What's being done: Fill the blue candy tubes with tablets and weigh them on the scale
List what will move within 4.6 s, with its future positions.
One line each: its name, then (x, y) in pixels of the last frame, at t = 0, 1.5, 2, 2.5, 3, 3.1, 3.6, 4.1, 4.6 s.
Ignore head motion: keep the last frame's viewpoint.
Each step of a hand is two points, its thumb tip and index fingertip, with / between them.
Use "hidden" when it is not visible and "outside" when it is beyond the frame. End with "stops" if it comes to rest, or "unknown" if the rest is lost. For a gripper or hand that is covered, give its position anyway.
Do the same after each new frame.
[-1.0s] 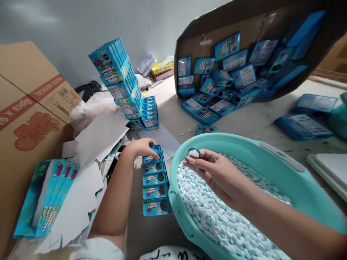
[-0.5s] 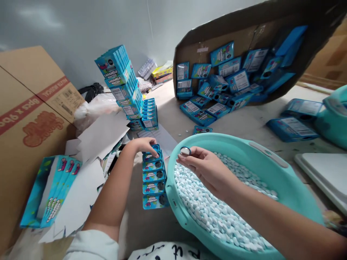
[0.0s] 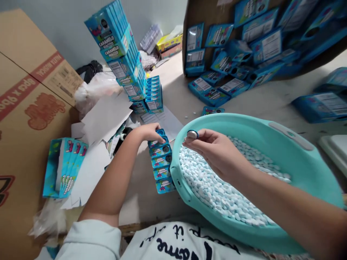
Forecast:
round blue tube cap: (192, 135) (197, 149) (193, 153) (196, 148) (192, 152) (191, 152) (190, 152) hidden hidden
left hand: (163, 143)/(159, 133) (164, 151)/(162, 130) (164, 153)/(162, 138) (165, 153)/(167, 131) (163, 156)/(156, 137) (159, 157)/(153, 139) (156, 154)/(148, 139) (177, 163)/(181, 163) (159, 157)/(158, 147)
right hand: (180, 144)/(193, 141) (186, 148)/(175, 145) (185, 151)/(174, 150) (187, 147)/(177, 147) (185, 151)/(172, 141) (182, 153)/(172, 140) (178, 155)/(175, 145) (176, 159)/(162, 160) (182, 146)/(170, 143)

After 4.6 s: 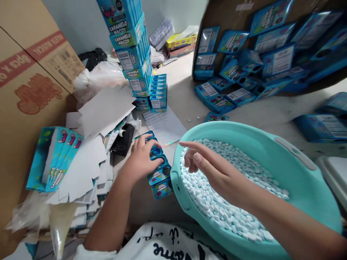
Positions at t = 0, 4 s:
left hand: (160, 158)/(160, 148) (178, 180)/(174, 153)

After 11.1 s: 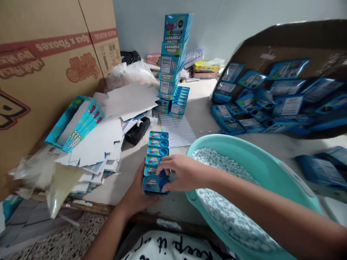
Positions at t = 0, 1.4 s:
blue display tray filled with candy tubes: (156, 162) (186, 130)
left hand: (161, 197)/(145, 159) (175, 158)/(168, 134)
right hand: (164, 189)/(156, 176) (203, 100)/(198, 103)

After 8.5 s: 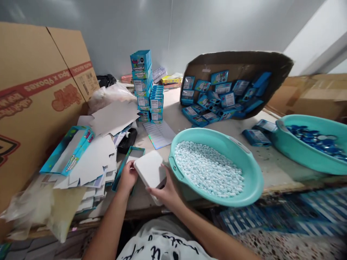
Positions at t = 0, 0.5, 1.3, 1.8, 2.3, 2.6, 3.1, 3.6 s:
white digital scale: (151, 173) (160, 165) (165, 165) stops
empty blue display tray: (128, 163) (129, 164) (131, 157) (129, 156) (139, 168) stops
left hand: (141, 161)/(138, 158) (146, 164)/(149, 157) (140, 167)/(139, 164) (143, 162)/(142, 152) (150, 160)/(149, 156) (152, 160)/(151, 155) stops
right hand: (147, 188)/(160, 163) (169, 171)/(170, 159) (172, 190)/(173, 168) (175, 187)/(168, 176) (176, 184)/(169, 176) (177, 184)/(169, 176) (176, 184)/(168, 175) (177, 182)/(169, 168)

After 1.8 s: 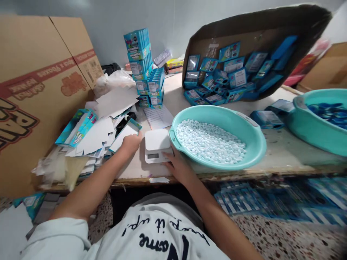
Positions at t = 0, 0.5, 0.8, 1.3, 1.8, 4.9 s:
empty blue display tray: (126, 135) (136, 146) stops
left hand: (138, 140)/(139, 132) (145, 139)/(145, 136) stops
right hand: (166, 162)/(160, 153) (168, 160)/(162, 154) (168, 160)/(162, 154) (168, 160)/(161, 153) (168, 158)/(161, 146) (196, 102)/(200, 98)

